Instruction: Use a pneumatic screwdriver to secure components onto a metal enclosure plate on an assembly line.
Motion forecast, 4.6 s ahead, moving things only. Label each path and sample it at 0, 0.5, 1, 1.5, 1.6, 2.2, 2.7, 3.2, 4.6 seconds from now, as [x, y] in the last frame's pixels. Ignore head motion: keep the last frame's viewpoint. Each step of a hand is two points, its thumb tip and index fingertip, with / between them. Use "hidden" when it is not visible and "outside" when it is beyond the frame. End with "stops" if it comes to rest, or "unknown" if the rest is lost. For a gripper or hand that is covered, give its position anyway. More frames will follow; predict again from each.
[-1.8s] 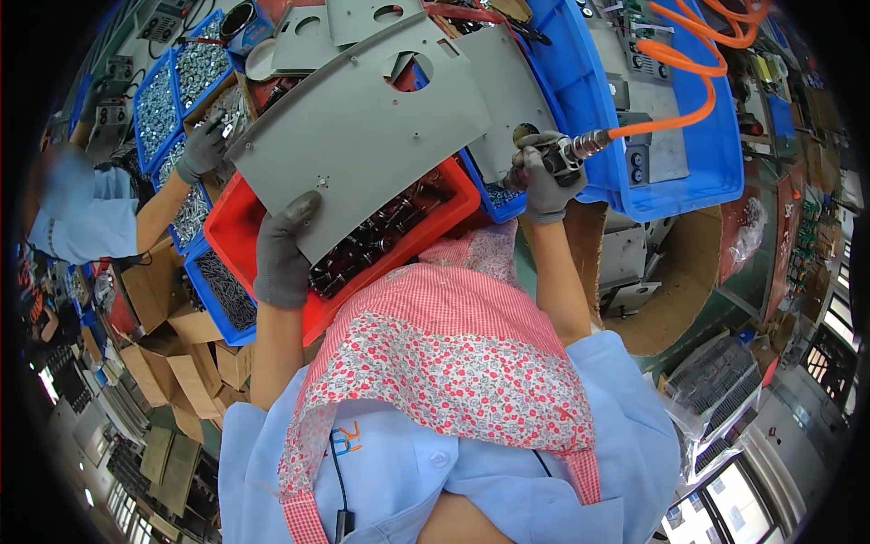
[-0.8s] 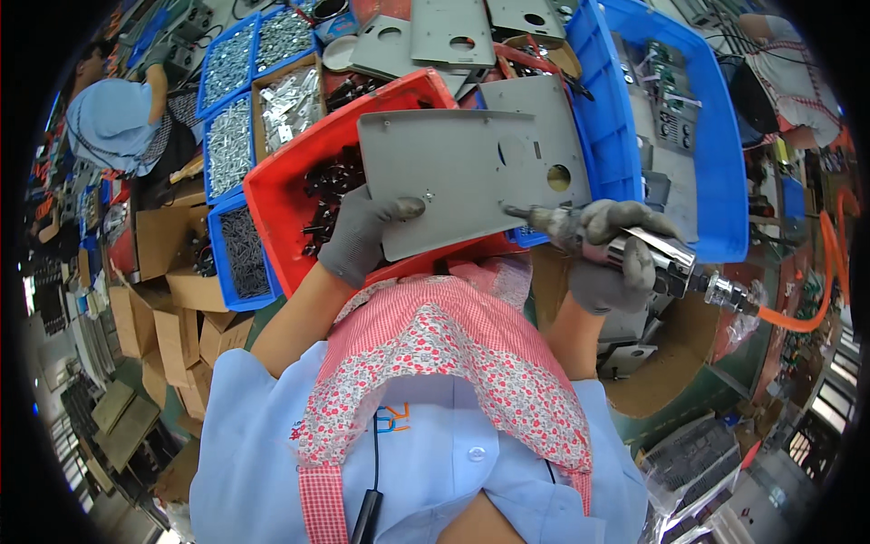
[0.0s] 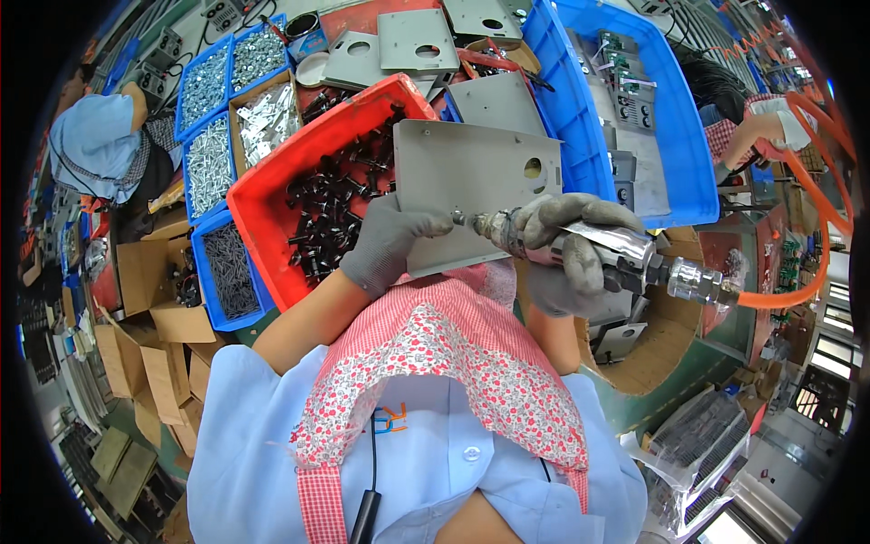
pneumatic screwdriver: [591, 248] [609, 267] [624, 274] [613, 264] [611, 264] [614, 279] [622, 356] [619, 305] [588, 285]
gray metal enclosure plate: [476, 190] [489, 197] [496, 192] [493, 192] [493, 195] [527, 202] [679, 284] [660, 257] [660, 257]
gray metal enclosure plate: [496, 106] [496, 106] [496, 106] [496, 106] [496, 106] [496, 106] [496, 106] [496, 106] [525, 115]
left hand: [447, 226]/[445, 209] [455, 230]/[458, 216] [466, 227]/[465, 210] [466, 228]/[466, 212] [465, 229]/[465, 212] [472, 238]/[477, 215] [635, 294]/[638, 279] [462, 92]/[447, 72] [485, 155]/[492, 154]
right hand: [582, 253]/[604, 204] [608, 275]/[634, 227] [620, 277]/[651, 235] [601, 267]/[631, 221] [596, 267]/[629, 221] [573, 266]/[609, 234] [590, 359]/[621, 313] [600, 291]/[610, 280] [575, 266]/[584, 252]

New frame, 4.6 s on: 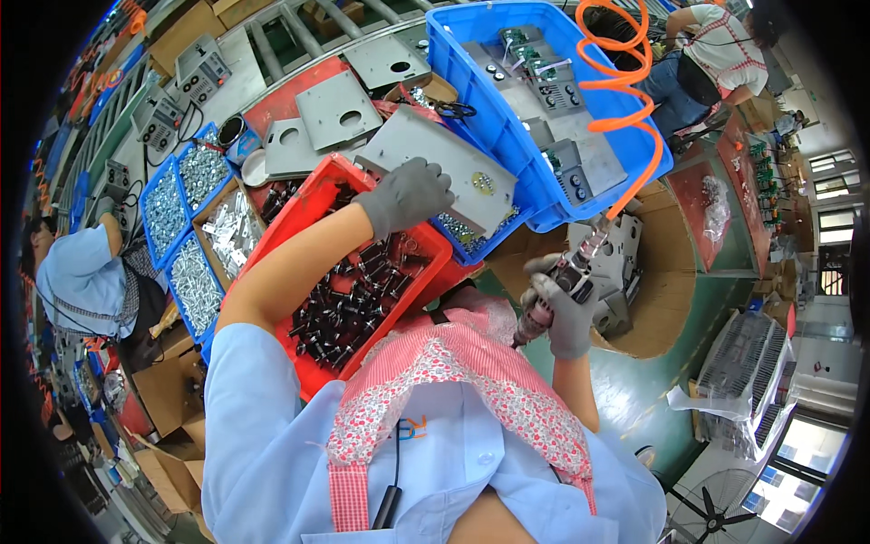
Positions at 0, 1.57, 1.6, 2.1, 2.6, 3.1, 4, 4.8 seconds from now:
pneumatic screwdriver: [557, 291] [527, 281] [527, 278] [508, 274] [508, 277] [536, 232] [488, 142] [462, 145]
gray metal enclosure plate: [442, 166] [446, 222] [448, 220] [405, 259] [412, 266] [394, 241] [319, 164] [327, 174]
left hand: [428, 205]/[434, 201] [387, 254]/[388, 250] [384, 250]/[387, 245] [353, 234]/[397, 235] [384, 294]/[406, 268] [349, 281]/[365, 258] [303, 265]/[309, 256] [313, 267]/[317, 259]
right hand: [539, 279]/[544, 263] [521, 261]/[516, 244] [520, 261]/[516, 244] [487, 267]/[487, 254] [487, 274]/[488, 262] [520, 224]/[517, 213] [470, 134]/[474, 122] [442, 146]/[445, 132]

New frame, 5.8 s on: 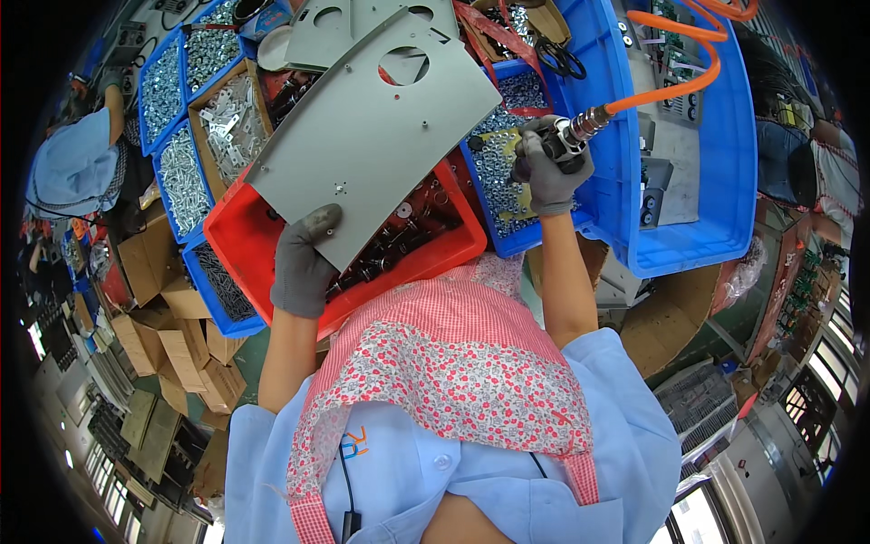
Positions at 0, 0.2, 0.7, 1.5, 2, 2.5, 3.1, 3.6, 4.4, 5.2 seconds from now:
pneumatic screwdriver: [555, 146] [557, 148] [544, 153] [562, 318] [536, 400] [565, 487] [609, 398] [637, 345] [633, 357] [534, 314]
gray metal enclosure plate: [372, 136] [375, 136] [378, 139] [438, 181] [461, 226] [589, 310] [641, 286] [641, 286] [641, 286] hidden
gray metal enclosure plate: [387, 10] [387, 10] [387, 10] [387, 10] [387, 10] [387, 10] [387, 10] [387, 10] outside [565, 291]
left hand: [325, 217]/[337, 201] [332, 213]/[336, 210] [337, 209]/[349, 198] [405, 252]/[401, 220] [421, 300]/[422, 259] [535, 350]/[550, 326] [504, 169]/[506, 150] [569, 187]/[558, 185] [378, 10]/[380, 18] [490, 298]/[487, 284]
right hand: [531, 134]/[542, 120] [531, 135]/[543, 122] [513, 146]/[523, 134] [545, 309]/[547, 256] [507, 386]/[546, 368] [494, 472]/[519, 473] [602, 381]/[620, 371] [620, 329]/[636, 315] [618, 336]/[635, 323] [571, 293]/[559, 260]

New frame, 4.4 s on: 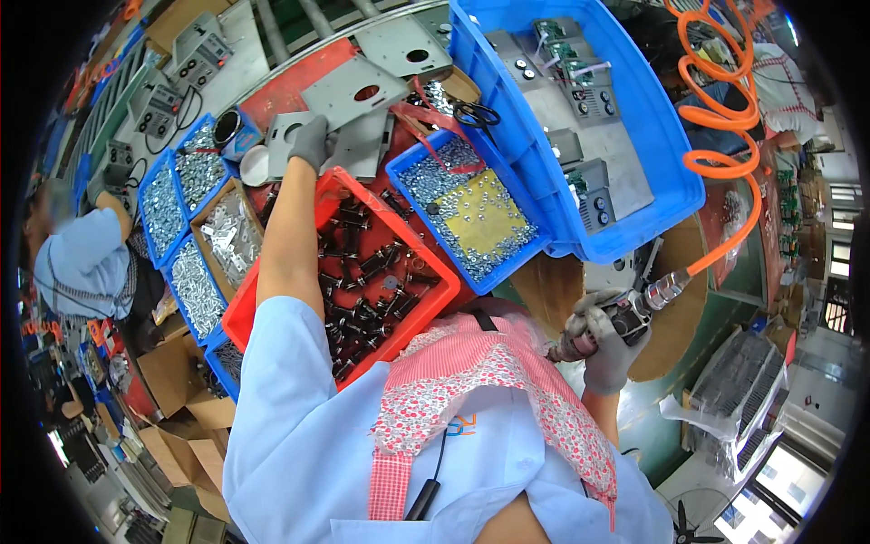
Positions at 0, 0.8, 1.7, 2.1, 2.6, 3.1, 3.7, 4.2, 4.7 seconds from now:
pneumatic screwdriver: [612, 325] [504, 318] [510, 318] [498, 315] [494, 320] [498, 319] [564, 234] [524, 215] [511, 191]
gray metal enclosure plate: [353, 91] [496, 253] [416, 299] [401, 290] [394, 315] [405, 322] [305, 205] [348, 207] [360, 212]
left hand: [325, 120]/[329, 127] [470, 322]/[461, 310] [346, 254]/[337, 241] [385, 310]/[382, 288] [357, 317]/[379, 304] [374, 339]/[391, 309] [284, 297]/[293, 264] [315, 276]/[323, 264] [327, 282]/[335, 269]
right hand: [589, 313]/[600, 296] [522, 286]/[505, 266] [495, 309]/[497, 290] [486, 298]/[485, 282] [474, 308]/[475, 291] [476, 310]/[482, 294] [561, 212]/[566, 201] [505, 206]/[510, 196] [489, 186]/[498, 172]

